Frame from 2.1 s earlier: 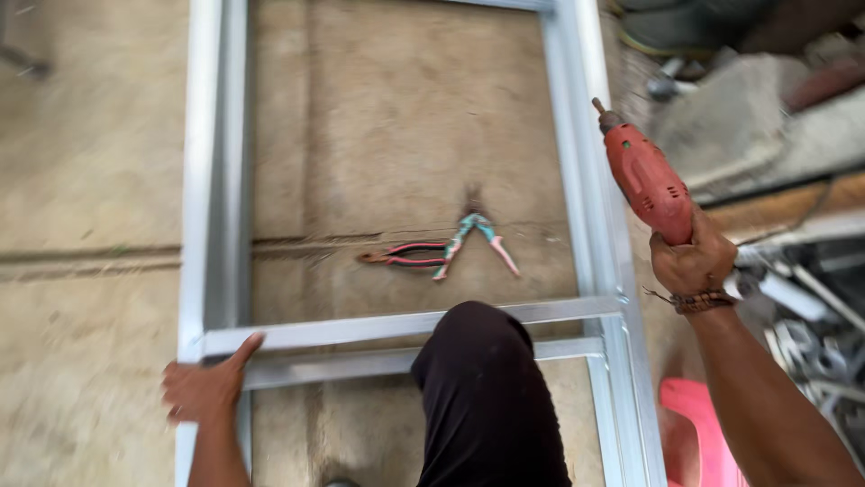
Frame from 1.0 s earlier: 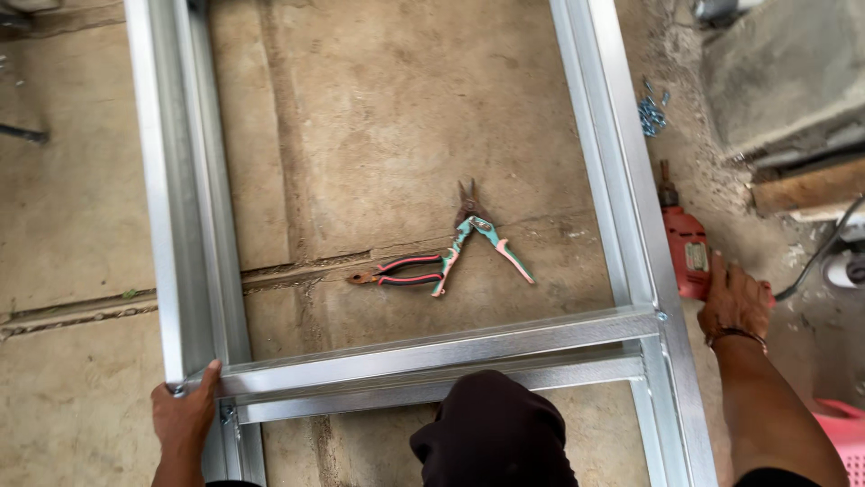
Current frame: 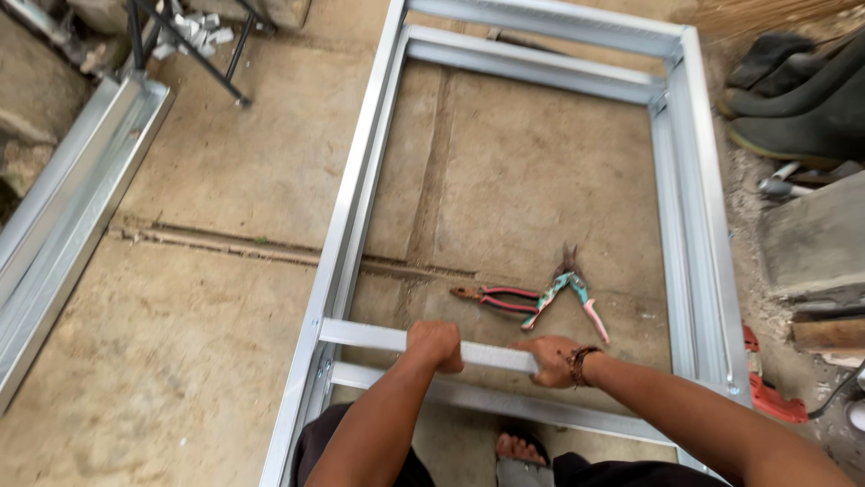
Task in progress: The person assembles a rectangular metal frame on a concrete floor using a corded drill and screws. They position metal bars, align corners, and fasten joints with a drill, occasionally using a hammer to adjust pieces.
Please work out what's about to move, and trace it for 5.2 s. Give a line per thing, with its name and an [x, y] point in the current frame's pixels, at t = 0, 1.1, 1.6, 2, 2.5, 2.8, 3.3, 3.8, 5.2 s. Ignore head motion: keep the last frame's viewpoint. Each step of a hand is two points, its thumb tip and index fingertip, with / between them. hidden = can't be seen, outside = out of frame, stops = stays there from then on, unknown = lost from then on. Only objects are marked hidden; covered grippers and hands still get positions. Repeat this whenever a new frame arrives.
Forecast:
silver metal frame with crossbar: [500, 358] [515, 352] [523, 344] [516, 343] [512, 346] [527, 352] [517, 347] [512, 378] [522, 404]
left hand: [449, 360]/[446, 351] [312, 407]/[296, 397] [303, 417]/[291, 404] [323, 392]/[293, 386] [470, 369]/[440, 313] [387, 280]/[321, 251] [350, 353]/[303, 346] [325, 399]/[310, 395] [309, 423]/[295, 426]
right hand: [534, 376]/[508, 352] [538, 360]/[529, 342] [541, 354]/[535, 335] [533, 360]/[534, 341] [554, 324]/[570, 331] [712, 302]/[726, 307] [691, 396]/[690, 377] [713, 432]/[715, 418] [712, 465]/[716, 441]

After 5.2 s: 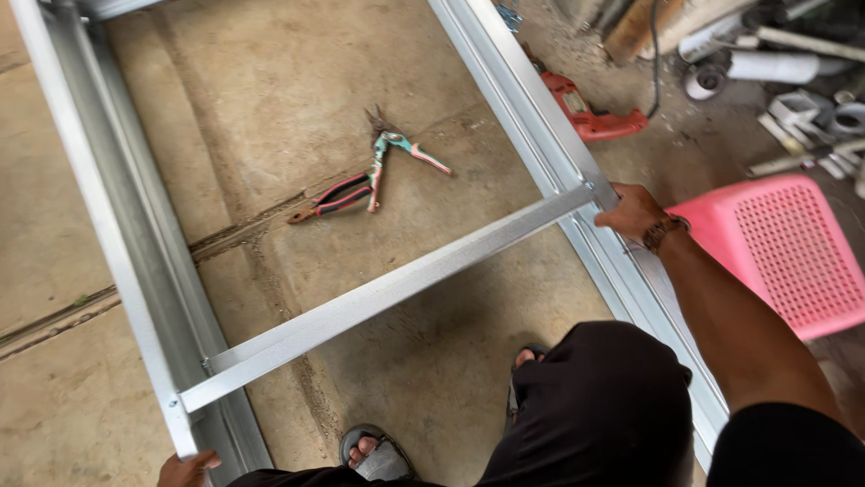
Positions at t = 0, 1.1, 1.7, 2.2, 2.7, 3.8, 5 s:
silver metal frame with crossbar: [406, 280] [414, 281] [420, 286] [420, 287] [407, 299] [386, 291] [386, 291]
left hand: [226, 423]/[218, 434] [151, 381]/[178, 388] [122, 387]/[214, 377] [161, 376]/[203, 382] [153, 368]/[202, 367] [195, 281]/[159, 284] unknown
right hand: [596, 220]/[594, 198] [605, 188]/[608, 208] [614, 183]/[618, 209] [609, 172]/[613, 202] [624, 158]/[614, 204] [461, 157]/[483, 158] unknown

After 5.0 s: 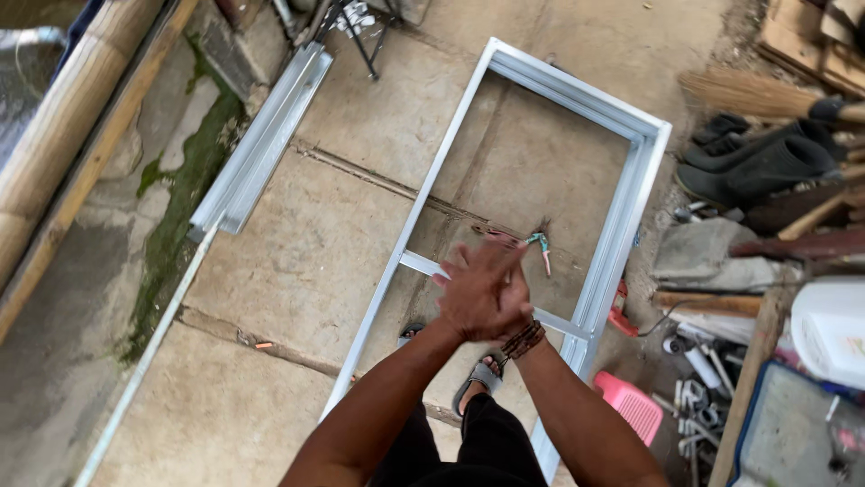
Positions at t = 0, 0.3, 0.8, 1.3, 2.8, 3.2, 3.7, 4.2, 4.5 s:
left hand: [532, 301]/[511, 237] [445, 257]/[416, 254] [475, 368]/[454, 368] [516, 405]/[497, 407] [581, 404]/[564, 422] [549, 386]/[529, 394] [491, 347]/[482, 358] [486, 348]/[479, 361] [532, 351]/[519, 358]
right hand: [531, 234]/[456, 225] [557, 245]/[534, 233] [566, 389]/[557, 390] [572, 405]/[561, 405] [583, 419]/[568, 408] [555, 403]/[549, 399] [521, 375]/[521, 373] [563, 363]/[564, 368] [584, 366]/[607, 372]

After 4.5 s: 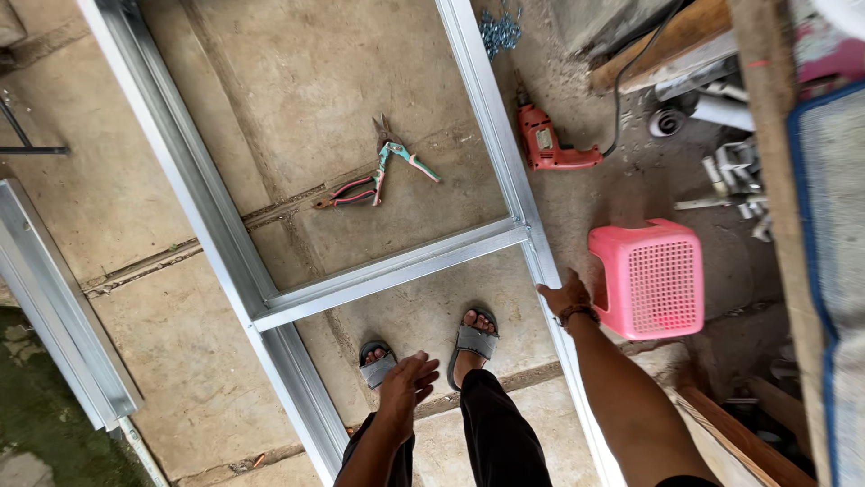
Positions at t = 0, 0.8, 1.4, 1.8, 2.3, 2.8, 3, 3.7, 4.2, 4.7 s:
silver metal frame with crossbar: [395, 275] [395, 284] [361, 320] [317, 338] [286, 364] [269, 384] [249, 393] [193, 415] outside outside
left hand: [424, 346]/[430, 350] [469, 295]/[464, 300] [520, 268]/[496, 264] [429, 291]/[399, 286] [336, 314]/[331, 324] [287, 384]/[291, 374] [221, 438]/[234, 426] outside outside outside
right hand: [526, 278]/[567, 253] [551, 317]/[567, 283] [506, 415]/[541, 367] [436, 486]/[496, 424] outside/[454, 423] outside/[410, 463] outside outside outside outside

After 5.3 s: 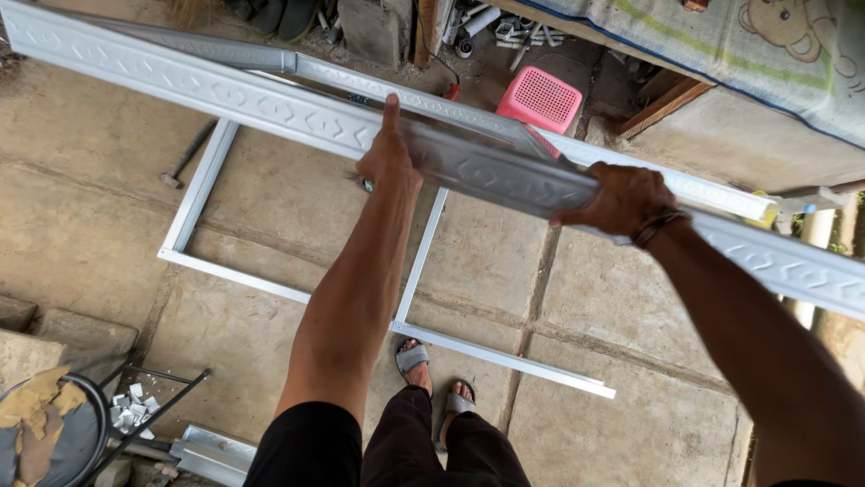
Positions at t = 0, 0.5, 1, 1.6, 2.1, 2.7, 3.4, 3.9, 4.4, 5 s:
silver metal frame with crossbar: [534, 156] [499, 228] [480, 259] [478, 253] [475, 255] [453, 232] [445, 242] [447, 240] [440, 244] [440, 242]
left hand: [388, 91]/[394, 133] [359, 271]/[363, 273] [367, 333]/[363, 336] [374, 331]/[370, 333] [364, 325]/[359, 328] [334, 302]/[329, 303] [333, 307]/[329, 308] [333, 301]/[328, 303] [326, 305]/[321, 307] [332, 304]/[329, 307]
right hand: [553, 227]/[590, 196] [481, 340]/[513, 326] [460, 383]/[465, 374] [466, 316]/[472, 322] [458, 271]/[463, 267] [436, 247]/[444, 248] [425, 258]/[435, 259] stops

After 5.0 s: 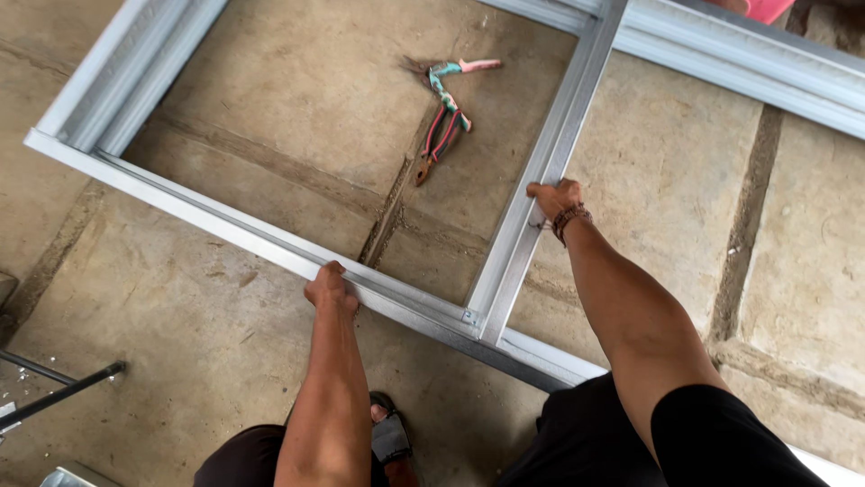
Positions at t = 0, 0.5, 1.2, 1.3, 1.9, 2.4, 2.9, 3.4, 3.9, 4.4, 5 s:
left hand: [345, 259]/[338, 267] [336, 262]/[330, 268] [333, 243]/[327, 249] [330, 239]/[328, 243] [343, 249]/[331, 250] [412, 288]/[382, 288] [415, 306]/[401, 307] [414, 295]/[404, 301] [363, 262]/[341, 278] [370, 272]/[343, 280] [363, 257]/[343, 267]
right hand: [518, 186]/[543, 194] [522, 184]/[539, 190] [512, 177]/[541, 184] [515, 180]/[535, 189] [516, 178]/[534, 166] [523, 177]/[560, 167] [526, 175]/[540, 175] [524, 176]/[551, 176] [521, 175]/[548, 172] [523, 177]/[557, 173] [517, 168]/[556, 160]

